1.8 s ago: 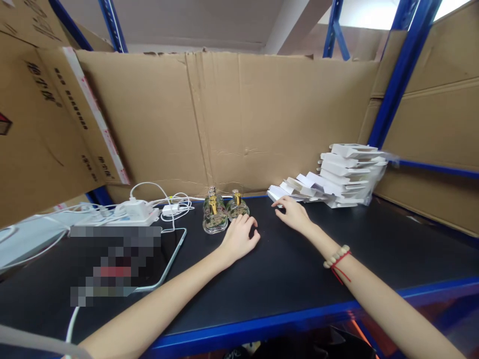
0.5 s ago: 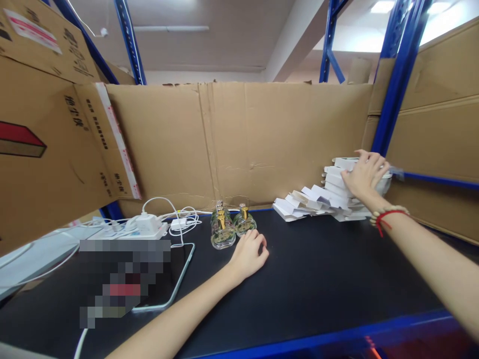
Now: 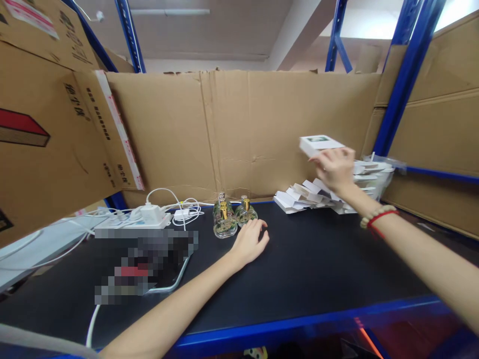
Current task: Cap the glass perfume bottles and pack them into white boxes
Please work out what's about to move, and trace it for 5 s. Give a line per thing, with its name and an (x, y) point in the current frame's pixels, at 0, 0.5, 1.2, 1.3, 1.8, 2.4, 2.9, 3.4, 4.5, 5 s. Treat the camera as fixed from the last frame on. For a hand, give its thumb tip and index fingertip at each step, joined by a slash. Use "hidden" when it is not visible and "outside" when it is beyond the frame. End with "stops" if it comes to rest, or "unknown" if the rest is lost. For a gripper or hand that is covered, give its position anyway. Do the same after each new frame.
white perfume box with flower picture: (322, 147) (254, 200) (279, 229) (282, 227) (288, 235) (277, 222) (271, 210) (275, 211) (279, 219) (270, 214)
left hand: (264, 233)/(266, 230) (255, 215)/(251, 211) (264, 225)/(270, 221) (269, 232)/(275, 228) (282, 263)/(283, 239) (271, 233)/(274, 232) (259, 219)/(261, 211) (260, 222)/(266, 208) (276, 236)/(277, 223) (259, 221)/(264, 211)
right hand: (316, 164)/(309, 163) (267, 234)/(265, 237) (268, 229)/(268, 209) (275, 219)/(275, 211) (284, 219)/(281, 216) (280, 217)/(280, 215) (276, 213)/(275, 205) (275, 229)/(272, 203) (275, 238)/(269, 207) (277, 218)/(269, 201)

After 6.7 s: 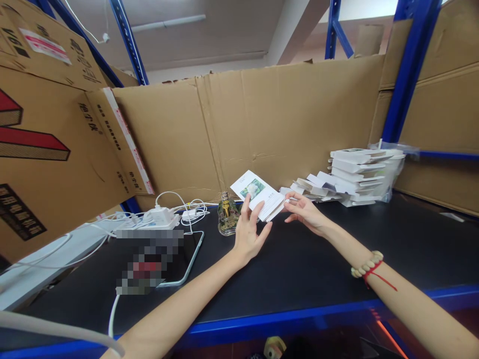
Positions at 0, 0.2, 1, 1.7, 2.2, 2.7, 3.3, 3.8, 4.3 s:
left hand: (269, 222)/(263, 203) (269, 222)/(264, 202) (263, 219)/(266, 221) (251, 211)/(257, 222) (257, 212)/(260, 219) (273, 224)/(265, 203) (268, 221)/(265, 205) (266, 218)/(265, 207) (263, 217)/(264, 208)
right hand: (283, 205)/(285, 202) (284, 206)/(283, 201) (286, 200)/(289, 191) (280, 214)/(273, 197) (280, 209)/(276, 197) (279, 214)/(274, 195) (280, 217)/(272, 193) (276, 218)/(274, 186) (273, 221)/(266, 196)

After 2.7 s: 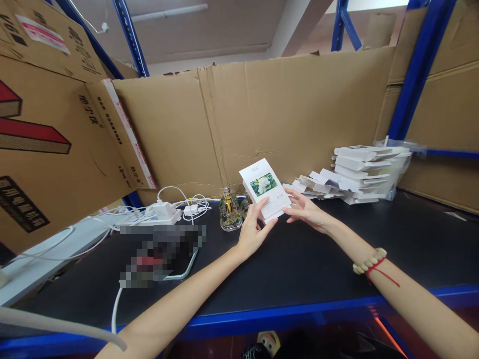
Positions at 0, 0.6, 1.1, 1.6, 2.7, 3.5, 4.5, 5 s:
left hand: (275, 221)/(267, 199) (270, 217)/(267, 202) (268, 215)/(267, 203) (265, 213)/(266, 205) (269, 216)/(264, 207) (269, 216)/(264, 205) (266, 213)/(263, 201) (270, 218)/(274, 206)
right hand: (281, 211)/(276, 191) (283, 214)/(275, 190) (278, 214)/(276, 182) (276, 218)/(268, 192) (275, 219)/(271, 201) (274, 217)/(268, 203) (274, 216)/(271, 203) (286, 196)/(289, 180)

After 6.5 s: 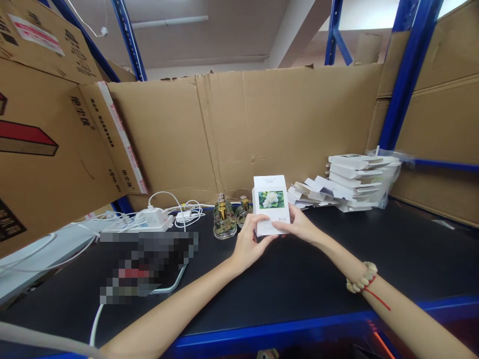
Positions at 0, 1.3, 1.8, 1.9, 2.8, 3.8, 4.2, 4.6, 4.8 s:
white perfume box with flower picture: (271, 205) (264, 217) (300, 230) (304, 230) (307, 230) (286, 211) stops
yellowish glass perfume bottle with gold collar: (225, 224) (225, 224) (225, 224) (225, 224) (225, 224) (225, 224) (225, 218) (236, 219) (239, 219)
left hand: (274, 235)/(267, 220) (258, 219)/(253, 211) (283, 249)/(288, 235) (281, 248)/(287, 243) (288, 257)/(283, 251) (256, 223)/(258, 218) (226, 215)/(214, 201) (243, 218)/(227, 203) (250, 220)/(229, 201)
right hand: (272, 226)/(271, 209) (274, 211)/(273, 196) (292, 193)/(278, 204) (293, 202)/(282, 200) (284, 209)/(280, 204) (294, 196)/(289, 198) stops

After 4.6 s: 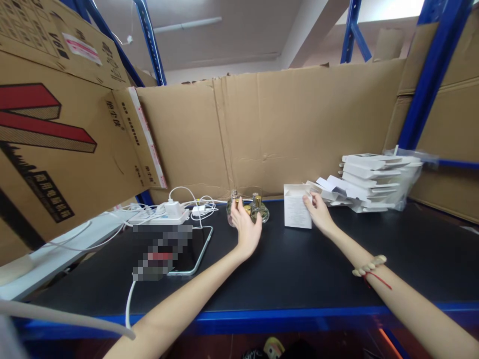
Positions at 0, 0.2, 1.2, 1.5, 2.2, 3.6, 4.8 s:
pink glass perfume bottle with gold collar: hidden (235, 216) (235, 216) (235, 216) (235, 216) (233, 214) (259, 213)
left hand: (254, 214)/(240, 199) (261, 215)/(242, 197) (253, 224)/(270, 204) (249, 229)/(267, 204) (256, 219)/(266, 206) (240, 216)/(242, 210) (253, 224)/(264, 203)
right hand: (304, 196)/(303, 196) (303, 195)/(303, 196) (295, 201)/(299, 199) (293, 202)/(299, 200) (294, 203)/(298, 199) (295, 203)/(298, 199) (290, 204)/(293, 201)

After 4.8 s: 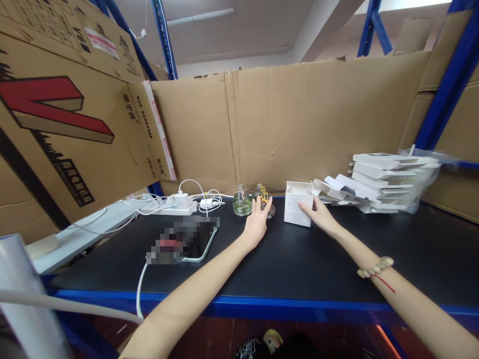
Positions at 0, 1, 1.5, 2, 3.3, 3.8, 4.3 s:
green glass perfume bottle with silver collar: (242, 204) (242, 204) (244, 203) (248, 206) (260, 214) (270, 210) (271, 211)
left hand: (258, 218)/(270, 199) (285, 222)/(286, 219) (252, 203)/(243, 193) (261, 206)/(261, 192) (262, 224)/(254, 223) (269, 219)/(257, 221) (242, 202)/(235, 191)

